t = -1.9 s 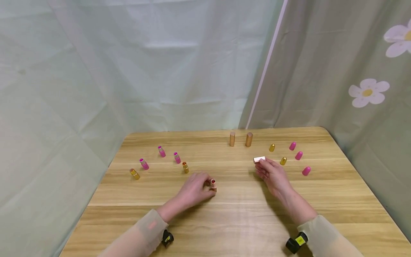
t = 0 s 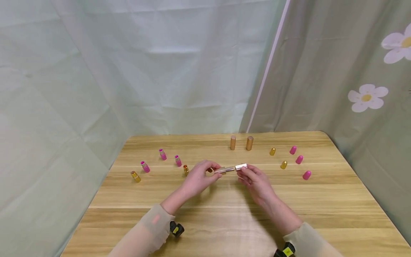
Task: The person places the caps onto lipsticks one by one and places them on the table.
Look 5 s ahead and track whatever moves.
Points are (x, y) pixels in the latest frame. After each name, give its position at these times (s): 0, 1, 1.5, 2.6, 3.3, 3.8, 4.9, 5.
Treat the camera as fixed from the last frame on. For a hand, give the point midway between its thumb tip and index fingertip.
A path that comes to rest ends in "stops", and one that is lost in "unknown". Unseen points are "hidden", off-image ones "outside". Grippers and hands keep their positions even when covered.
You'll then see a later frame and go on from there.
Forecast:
rose-gold lipstick base: (222, 171) (222, 171) (224, 174) (225, 177) (222, 158) (220, 147) stops
rose-gold lipstick cap: (241, 167) (233, 169) (231, 169) (226, 171) (222, 152) (220, 142) stops
left hand: (215, 173) (217, 174) (219, 176) (218, 179) (215, 160) (212, 150) (215, 135) (219, 137)
right hand: (235, 168) (227, 170) (225, 169) (247, 175) (249, 175) (250, 178) (283, 164) (290, 162)

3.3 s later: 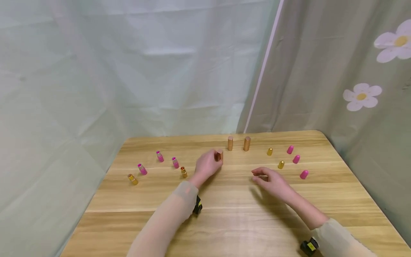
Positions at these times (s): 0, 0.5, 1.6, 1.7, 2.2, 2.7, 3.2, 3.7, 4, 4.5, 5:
rose-gold lipstick base: (220, 158) (217, 148) stops
rose-gold lipstick cap: (220, 153) (217, 143) stops
pink lipstick cap: (304, 174) (304, 174) (304, 174) (304, 174) (304, 174) (304, 174) (304, 173) (304, 173) (303, 169) (287, 164) (267, 162)
left hand: (213, 161) (209, 151) (212, 136) (216, 138) (231, 158) (233, 179) (242, 195) (245, 200) (243, 200) (232, 190) (214, 180)
right hand: (247, 176) (248, 178) (280, 164) (287, 162) (302, 159) (299, 169) (297, 173) (296, 173) (296, 169) (281, 164) (260, 161)

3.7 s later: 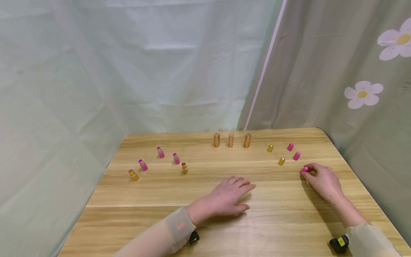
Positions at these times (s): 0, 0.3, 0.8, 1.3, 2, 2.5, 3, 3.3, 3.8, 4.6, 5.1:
pink lipstick cap: (304, 170) (304, 166) (288, 161) (268, 159) (262, 159) (260, 159) stops
pink lipstick base: (176, 158) (176, 158) (176, 158) (176, 158) (176, 158) (176, 157) (176, 158) (176, 158) (174, 156) (190, 155) (203, 163)
left hand: (246, 197) (244, 196) (233, 186) (216, 176) (168, 153) (168, 158) (170, 162) (170, 161) (168, 159) (183, 158) (196, 165)
right hand: (297, 170) (297, 166) (282, 161) (261, 157) (256, 158) (253, 159) stops

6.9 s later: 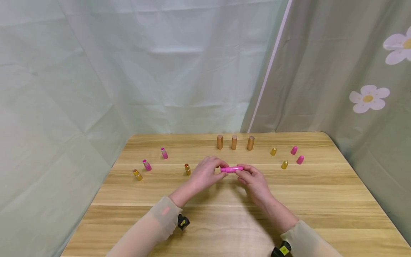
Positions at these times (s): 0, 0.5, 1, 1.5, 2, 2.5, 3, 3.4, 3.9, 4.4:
pink lipstick cap: (236, 169) (237, 170) (238, 171) (239, 167) (240, 163) (252, 156) (253, 152) (253, 149) stops
pink lipstick base: (226, 170) (227, 170) (228, 171) (230, 171) (233, 171) (251, 163) (252, 157) stops
left hand: (221, 172) (222, 171) (223, 173) (223, 173) (226, 173) (225, 185) (227, 190) (228, 191) (228, 191) (235, 188)
right hand: (230, 169) (230, 170) (230, 170) (231, 167) (229, 169) (244, 162) (246, 155) (246, 152) (251, 155) (284, 148)

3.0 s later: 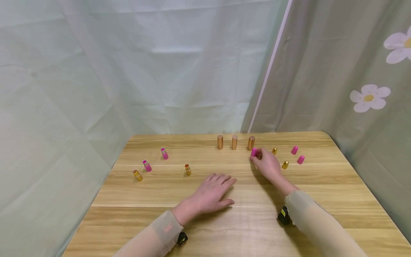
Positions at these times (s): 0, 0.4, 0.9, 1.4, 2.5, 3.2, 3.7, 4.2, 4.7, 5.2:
pink lipstick cap: (301, 159) (301, 159) (301, 159) hidden (302, 158) (306, 156) (299, 153) (269, 157) (255, 165) (255, 164)
left hand: (228, 191) (229, 191) (229, 191) (236, 189) (258, 194) (257, 194) (243, 182) (225, 178) (220, 181) (196, 165)
right hand: (247, 155) (246, 152) (251, 155) (285, 148) (295, 158) (298, 157) (292, 153) (260, 159) (248, 164) (248, 164)

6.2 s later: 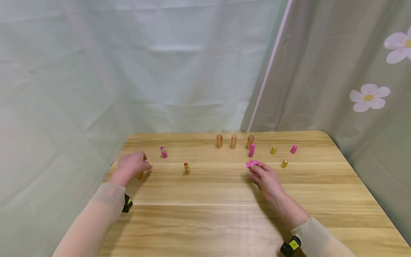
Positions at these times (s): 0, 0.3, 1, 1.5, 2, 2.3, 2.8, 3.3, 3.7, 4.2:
pink lipstick base: (146, 163) (148, 164) (160, 149) (203, 167) (212, 179) (212, 178) (212, 181) (213, 178) (217, 174) (222, 169)
left hand: (140, 166) (140, 167) (156, 154) (197, 172) (204, 183) (205, 184) (206, 186) (207, 182) (211, 178) (215, 172)

